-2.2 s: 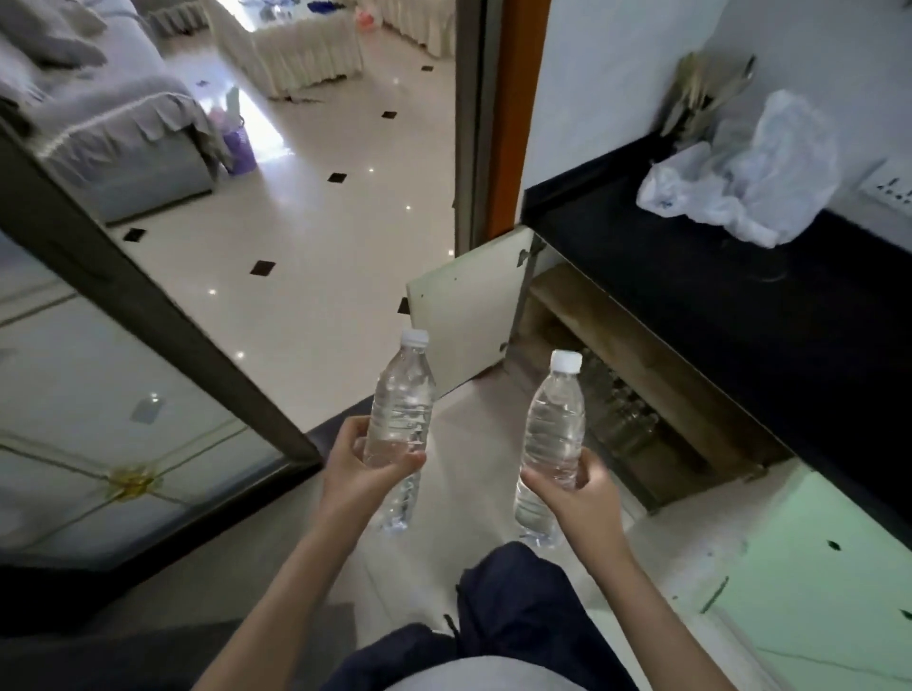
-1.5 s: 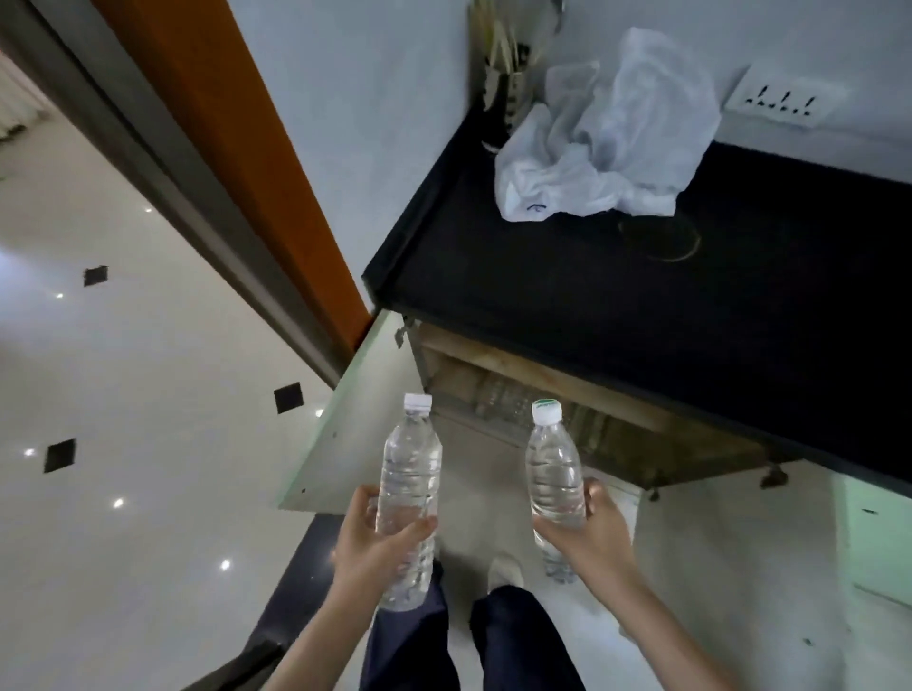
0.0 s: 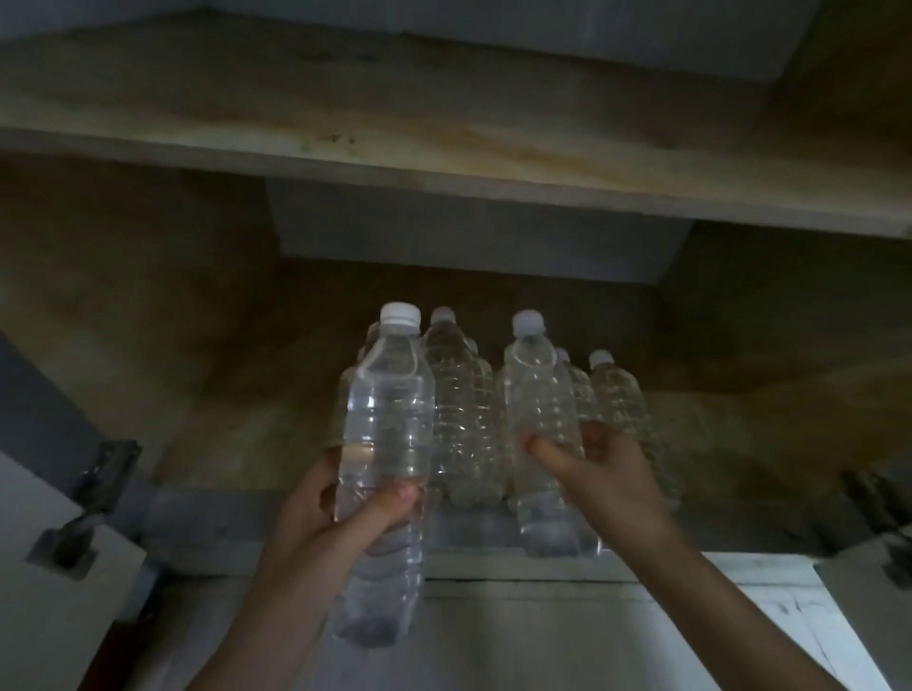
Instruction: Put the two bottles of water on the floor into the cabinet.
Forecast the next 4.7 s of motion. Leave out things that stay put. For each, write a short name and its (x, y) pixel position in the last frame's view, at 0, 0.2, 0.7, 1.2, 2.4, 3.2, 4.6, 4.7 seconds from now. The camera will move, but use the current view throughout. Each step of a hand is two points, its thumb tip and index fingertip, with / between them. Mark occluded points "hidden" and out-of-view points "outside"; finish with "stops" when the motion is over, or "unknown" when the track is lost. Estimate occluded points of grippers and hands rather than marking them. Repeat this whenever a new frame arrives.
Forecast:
clear water bottle with white cap: (385, 470) (378, 455) (373, 476) (405, 480) (613, 410) (602, 443) (578, 410) (579, 410)
clear water bottle with white cap: (543, 432) (516, 410) (514, 416) (511, 403) (509, 389) stops
left hand: (417, 497)/(402, 460) (407, 480)/(391, 436) (398, 503)/(391, 467) (416, 541)/(417, 485) (655, 458)/(617, 429) (644, 505)/(601, 474) (601, 478)/(572, 422) (587, 482)/(567, 423)
right hand: (522, 442)/(531, 448) (494, 407)/(512, 436) (510, 474)/(523, 426) (503, 448)/(525, 390) (664, 507)/(669, 463) (643, 513)/(650, 462) (642, 514)/(648, 464) (645, 503)/(655, 457)

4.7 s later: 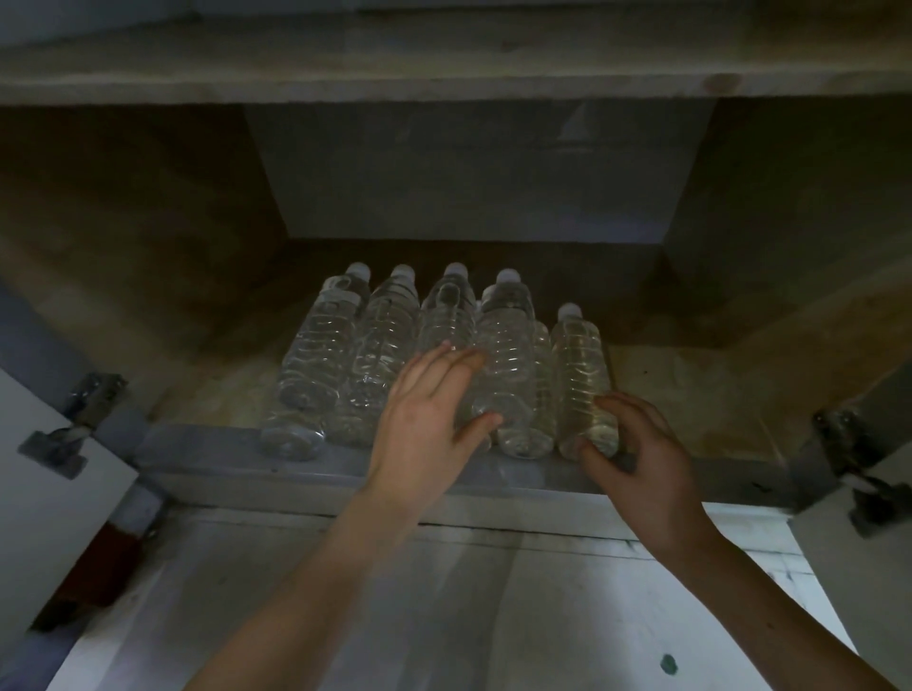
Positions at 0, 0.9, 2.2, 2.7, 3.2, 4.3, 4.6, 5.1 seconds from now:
left hand: (500, 414)/(483, 357) (446, 413)/(437, 360) (303, 436)/(283, 389) (308, 423)/(290, 378) (337, 436)/(282, 381) (348, 434)/(283, 387) (349, 424)/(280, 385) (343, 424)/(277, 372)
right hand: (573, 442)/(590, 398) (548, 431)/(571, 379) (422, 431)/(417, 415) (424, 427)/(421, 419) (448, 461)/(463, 443) (519, 449)/(591, 415) (535, 441)/(616, 411) (491, 434)/(570, 379)

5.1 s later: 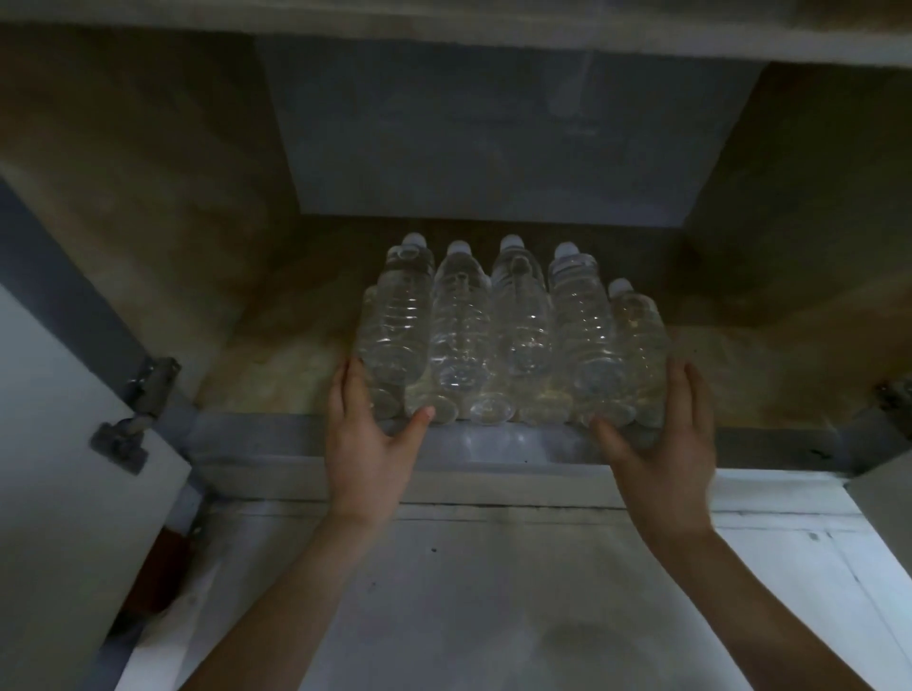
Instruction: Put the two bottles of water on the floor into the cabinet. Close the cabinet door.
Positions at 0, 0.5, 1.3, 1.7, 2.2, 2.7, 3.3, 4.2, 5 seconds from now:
left hand: (432, 405)/(355, 353) (415, 368)/(389, 309) (472, 360)/(453, 285) (531, 358)/(531, 297) (529, 372)/(529, 317) (502, 416)/(490, 369) outside/(519, 634) unknown
right hand: (587, 412)/(666, 355) (454, 379)/(460, 314) (535, 365)/(551, 301) (580, 381)/(587, 314) (585, 379)/(602, 319) (591, 413)/(605, 370) outside unknown

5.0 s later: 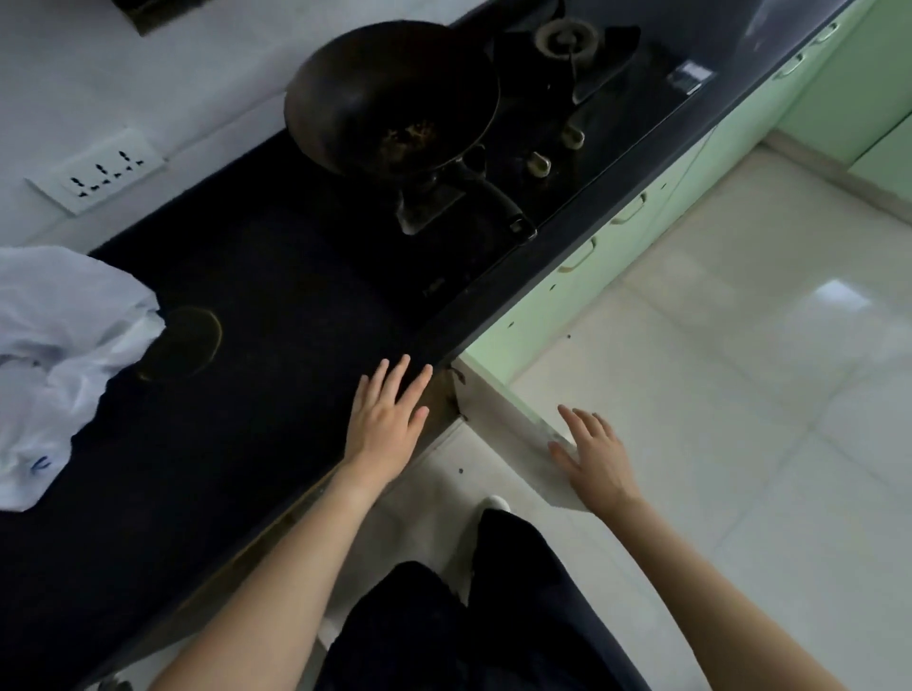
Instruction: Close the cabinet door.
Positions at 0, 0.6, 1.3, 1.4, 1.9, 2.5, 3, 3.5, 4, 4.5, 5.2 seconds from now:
light green cabinet door: (516, 435) (496, 452) (382, 466) (375, 465) (377, 460) (384, 454) (404, 444) stops
left hand: (423, 408)/(423, 367) (365, 413)/(374, 384) (325, 440)/(334, 407) (326, 441)/(334, 407) (325, 438)/(335, 406) (325, 439)/(334, 407) (217, 452)/(237, 411) (166, 549)/(169, 514) outside outside outside
right hand: (555, 442)/(564, 409) (547, 481)/(536, 452) (356, 480)/(389, 450) (352, 480)/(386, 448) (333, 483)/(372, 437) (341, 475)/(367, 433) (316, 459)/(326, 418) (257, 496)/(268, 457) (91, 625)/(77, 601) (121, 678)/(93, 663) (167, 622)/(115, 635)

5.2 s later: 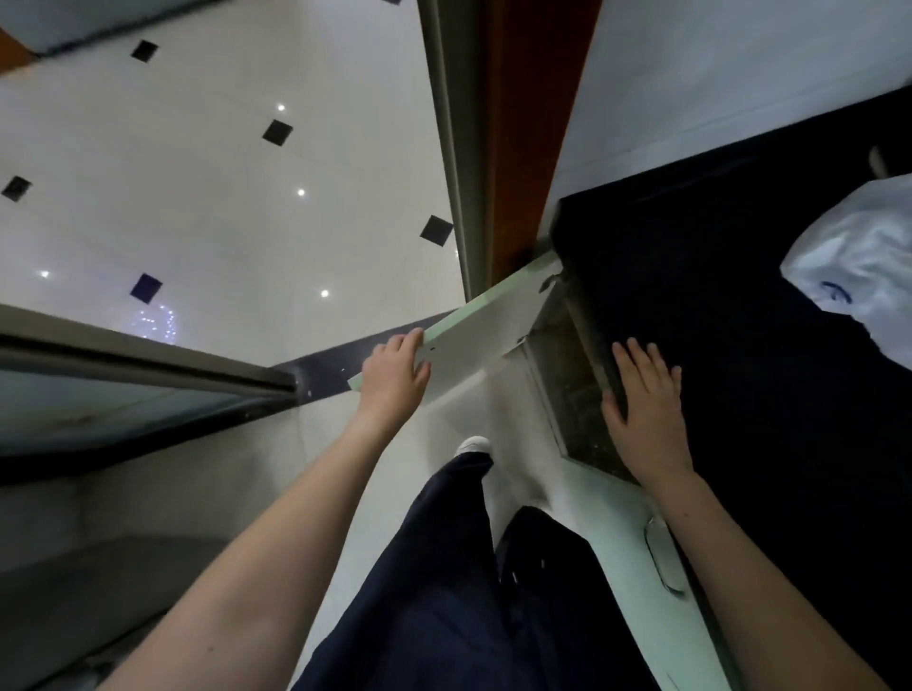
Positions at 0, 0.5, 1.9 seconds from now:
light green cabinet door: (467, 335) (531, 380) (581, 382)
left hand: (424, 361)/(417, 334) (515, 469)/(516, 414) (640, 484)/(624, 425)
right hand: (608, 391)/(618, 345) (660, 480)/(662, 433) (667, 487)/(676, 442)

